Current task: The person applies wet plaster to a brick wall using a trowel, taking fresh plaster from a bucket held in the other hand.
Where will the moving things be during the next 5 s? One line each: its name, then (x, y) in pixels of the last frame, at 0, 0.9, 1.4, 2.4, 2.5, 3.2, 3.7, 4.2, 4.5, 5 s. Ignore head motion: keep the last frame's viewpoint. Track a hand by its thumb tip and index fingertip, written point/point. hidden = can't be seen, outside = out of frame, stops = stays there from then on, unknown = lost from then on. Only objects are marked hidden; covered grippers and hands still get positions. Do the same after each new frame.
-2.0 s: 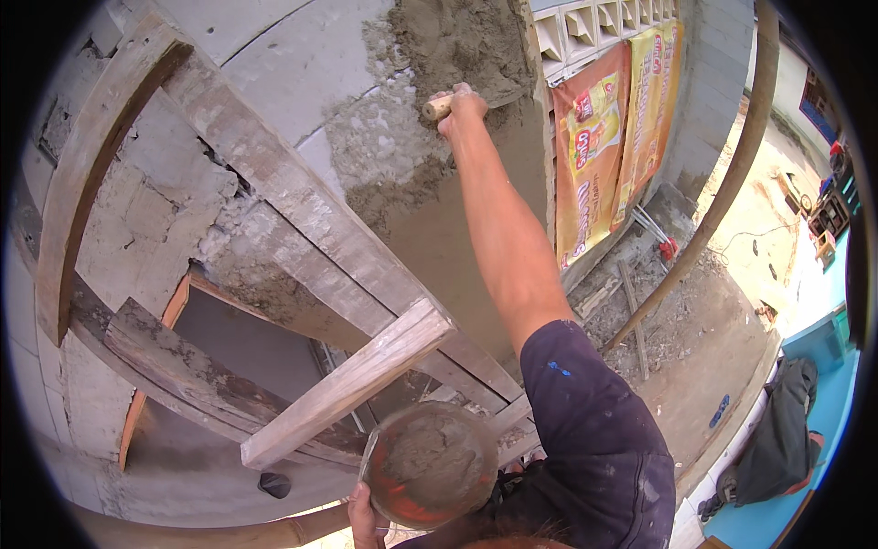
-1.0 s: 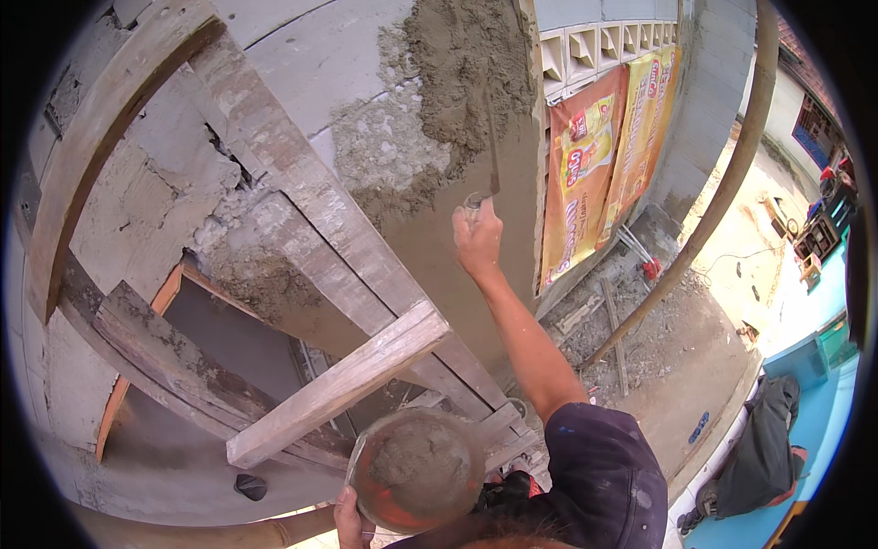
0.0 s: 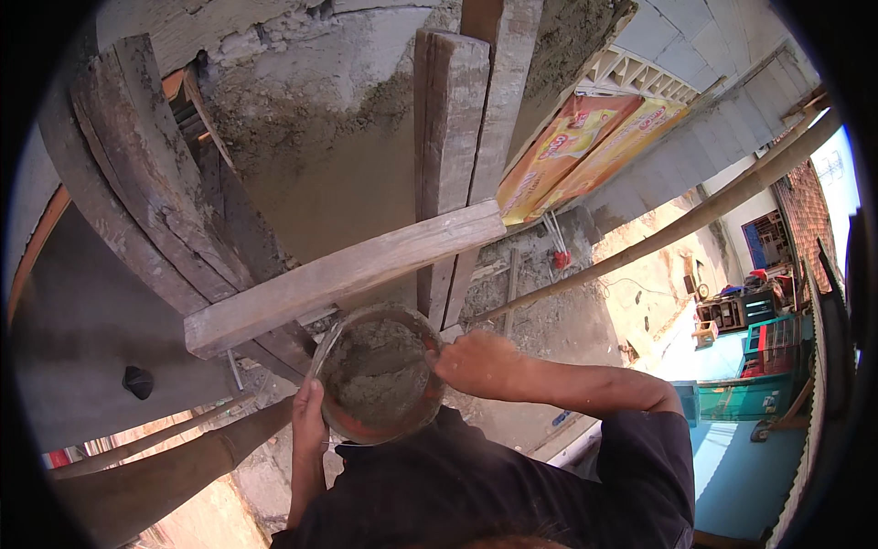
metal trowel with wooden handle: (406, 361) (431, 396) (465, 398) (473, 168) (502, 240) (421, 339) (430, 373) (546, 354) (695, 272) (499, 200)
left hand: (314, 379)/(324, 364) (313, 373)/(325, 358) (305, 383)/(319, 371) (294, 389)/(307, 380) (303, 387)/(316, 375) (322, 370)/(334, 355) (315, 364)/(329, 351) (309, 368)/(324, 354) (300, 367)/(313, 355) (305, 382)/(313, 366)
right hand: (443, 368)/(444, 357) (460, 415)/(466, 407) (491, 430)/(485, 427) (458, 190)/(470, 178) (481, 263)/(492, 252) (454, 360)/(456, 344) (467, 412)/(466, 407) (550, 407)/(547, 403) (661, 258)/(662, 254) (483, 228)/(493, 220)

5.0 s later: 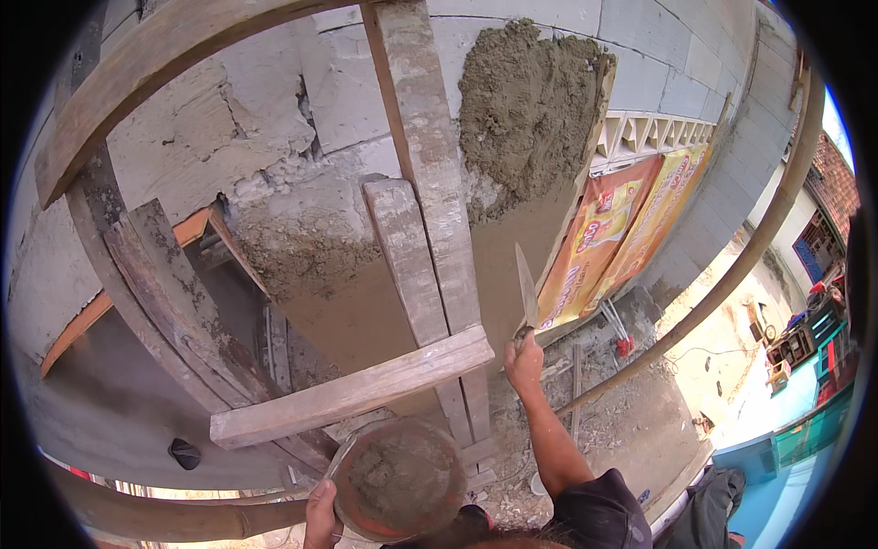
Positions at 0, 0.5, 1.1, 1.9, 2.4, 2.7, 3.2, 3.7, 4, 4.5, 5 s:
metal trowel with wooden handle: (530, 309) (524, 465) (470, 437) (455, 501) (663, 406) (669, 402) (562, 371) (489, 463) (444, 486) (465, 508) (515, 482)
orange plaster bucket with wire handle: (398, 479) (403, 474) (412, 480) (415, 472) (401, 469) (396, 475) (401, 472) (410, 472) (418, 482) (423, 481) (408, 474)
left hand: (334, 480)/(346, 468) (347, 479)/(350, 460) (380, 473)/(385, 449) (357, 458)/(368, 442) (334, 455)/(349, 446) (322, 459)/(339, 451) (330, 457)/(345, 450) (347, 467)/(359, 453) (368, 486)/(372, 467) (388, 481)/(393, 455) (347, 459)/(361, 443)
right hand: (516, 339)/(526, 330) (563, 512)/(567, 494) (501, 467)/(506, 448) (473, 540)/(482, 538) (630, 436)/(628, 432) (653, 348)/(653, 351) (540, 403)/(549, 399) (532, 497)/(535, 485) (483, 488)/(484, 480) (501, 532)/(505, 528) (535, 522)/(538, 521)

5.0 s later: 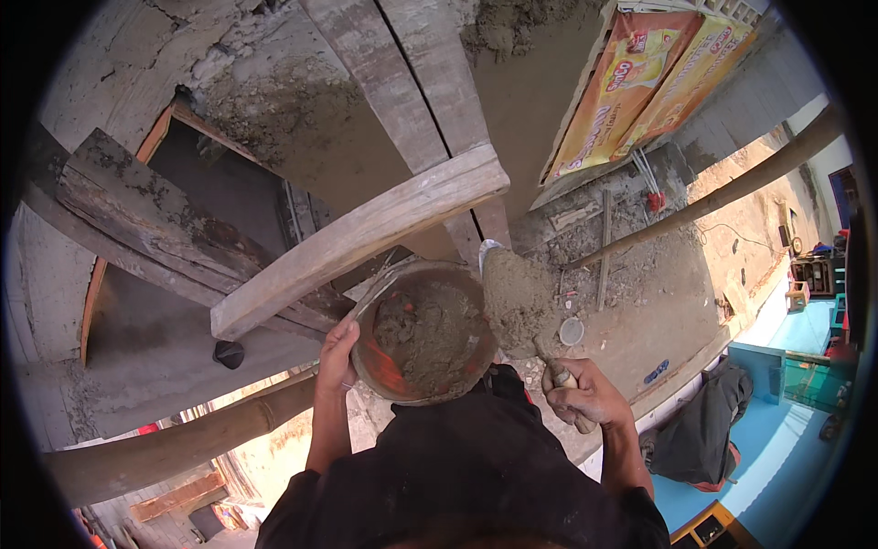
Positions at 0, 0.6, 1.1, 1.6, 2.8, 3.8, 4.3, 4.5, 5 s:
metal trowel with wooden handle: (534, 343) (660, 145) (530, 90) (483, 79) (579, 285) (501, 285) (497, 306) (489, 329) (479, 367)
orange plaster bucket with wire handle: (421, 332) (413, 332) (412, 341) (405, 345) (422, 327) (424, 345) (430, 342) stops
left hand: (356, 323)/(370, 303) (335, 323)/(350, 305) (337, 331)/(348, 311) (332, 335)/(340, 316) (354, 318)/(369, 301) (399, 351)/(400, 318) (399, 345)/(405, 314) (401, 345)/(406, 314) (382, 335)/(390, 310)
right hand: (553, 395)/(557, 392) (609, 122)/(615, 127) (497, 87)/(501, 94) (457, 89)/(458, 95) (592, 354)/(594, 337) (530, 309)/(544, 294) (556, 331)/(558, 311) (520, 351)/(532, 336) (498, 398)/(507, 395)

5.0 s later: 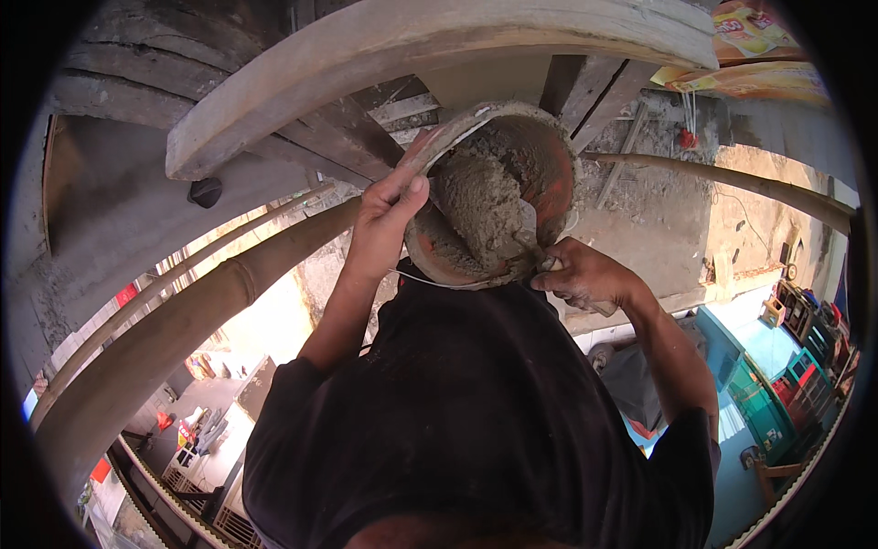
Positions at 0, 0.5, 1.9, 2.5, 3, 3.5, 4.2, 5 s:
metal trowel with wooden handle: (521, 242) (537, 249) (624, 219) (540, 141) (527, 210) (509, 227) (528, 234) (835, 283)
orange plaster bucket with wire handle: (490, 195) (459, 180) (461, 182) (480, 191) (481, 193) (481, 193) (486, 191) (476, 189)
left hand: (424, 179)/(435, 147) (378, 151)/(397, 133) (377, 168)/(395, 145) (436, 193)/(441, 157) (445, 197)/(449, 155) (451, 201)/(456, 157) (432, 194)/(439, 152) (408, 189)/(407, 147)
right hand: (539, 285)/(545, 282) (550, 294)/(555, 295) (622, 281)/(634, 271) (535, 221)/(544, 204) (541, 254)/(562, 257) (526, 261)/(539, 257) (535, 283)/(547, 282) unknown

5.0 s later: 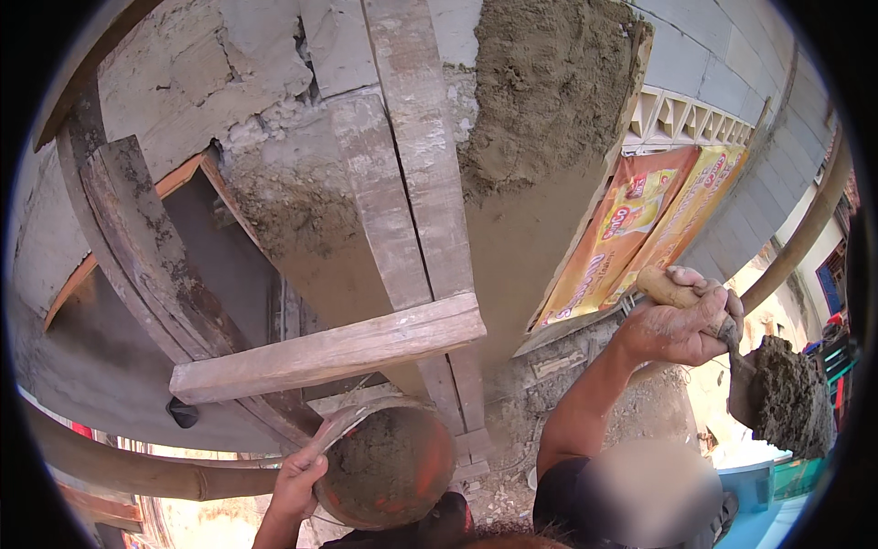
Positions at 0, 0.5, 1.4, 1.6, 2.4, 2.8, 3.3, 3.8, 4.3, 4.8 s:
metal trowel with wooden handle: (741, 364) (537, 335) (426, 413) (431, 483) (454, 425) (406, 501) (464, 501) (750, 355) (546, 182) (547, 439)
left hand: (328, 458)/(333, 429) (330, 462)/(338, 438) (346, 458)/(355, 430) (343, 456)/(353, 429) (343, 457)/(352, 429) (340, 456)/(348, 427) (335, 461)/(343, 433) (332, 456)/(335, 427) (322, 463)/(328, 434) (332, 459)/(337, 430)
right hand: (717, 286)/(721, 295) (510, 370)/(519, 364) (468, 465)/(462, 450) (469, 491)/(469, 481) (488, 473)/(494, 459) (433, 544)/(443, 540) (473, 547)/(478, 544) (718, 353)/(720, 342) (539, 219)/(547, 221) (542, 488)/(553, 472)

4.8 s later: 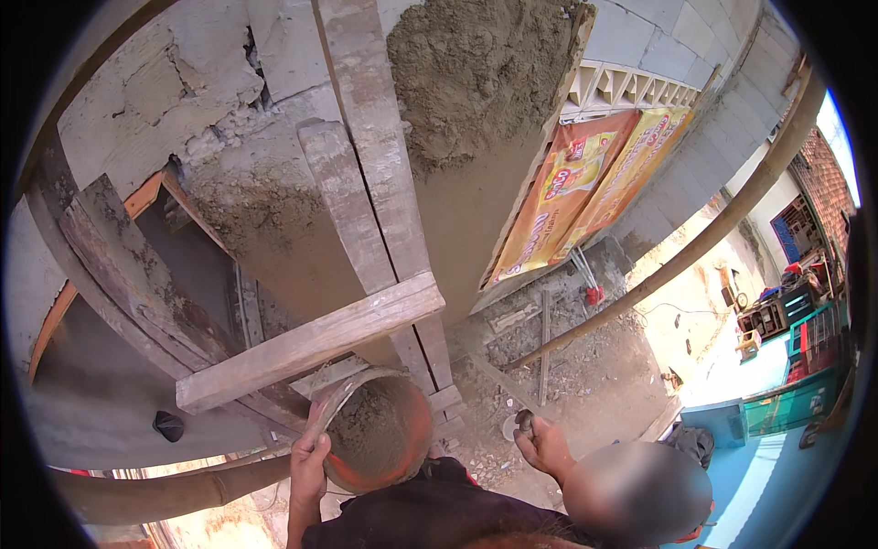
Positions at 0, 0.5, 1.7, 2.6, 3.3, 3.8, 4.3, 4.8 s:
metal trowel with wooden handle: (510, 390) (407, 438) (427, 446) (593, 291) (448, 289) (488, 189) (416, 193) (417, 240)
orange plaster bucket with wire handle: (373, 430) (366, 432) (369, 430) (367, 432) (372, 427) (369, 432) (368, 453) hidden
left hand: (326, 437)/(324, 409) (334, 433)/(335, 409) (331, 431)/(332, 403) (312, 437)/(309, 414) (322, 452)/(319, 424) (312, 446)/(308, 425) (298, 462)/(297, 445) unknown
right hand: (514, 434)/(521, 419) (436, 446)/(434, 435) (450, 473)/(460, 465) (565, 318)/(567, 304) (437, 306)/(442, 300) (483, 204)/(466, 214) (418, 211)/(410, 228) (420, 257)/(427, 256)

